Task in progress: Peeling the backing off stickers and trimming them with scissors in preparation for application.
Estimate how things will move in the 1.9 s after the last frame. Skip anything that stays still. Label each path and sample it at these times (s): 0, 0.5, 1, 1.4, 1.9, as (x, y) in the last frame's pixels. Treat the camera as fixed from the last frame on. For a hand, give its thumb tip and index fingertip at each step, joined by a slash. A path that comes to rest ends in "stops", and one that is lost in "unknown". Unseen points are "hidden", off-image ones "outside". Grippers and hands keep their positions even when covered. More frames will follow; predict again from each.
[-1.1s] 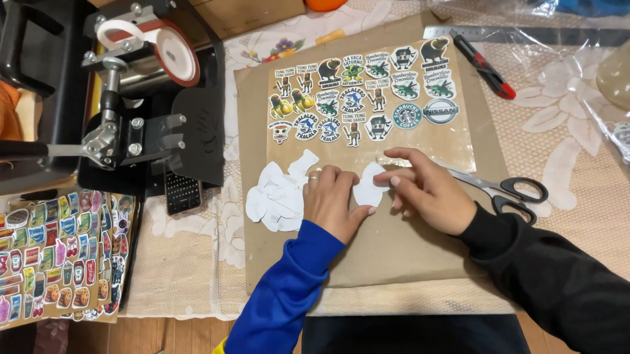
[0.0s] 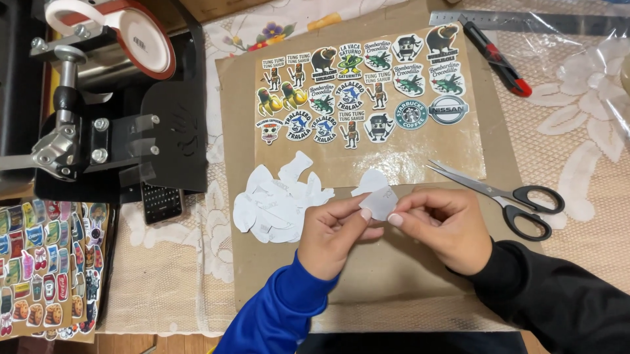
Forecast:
right hand: (392, 220)/(395, 216) (390, 210)/(396, 215) (383, 216)/(400, 197) (386, 215)/(405, 186) (382, 206)/(386, 214)

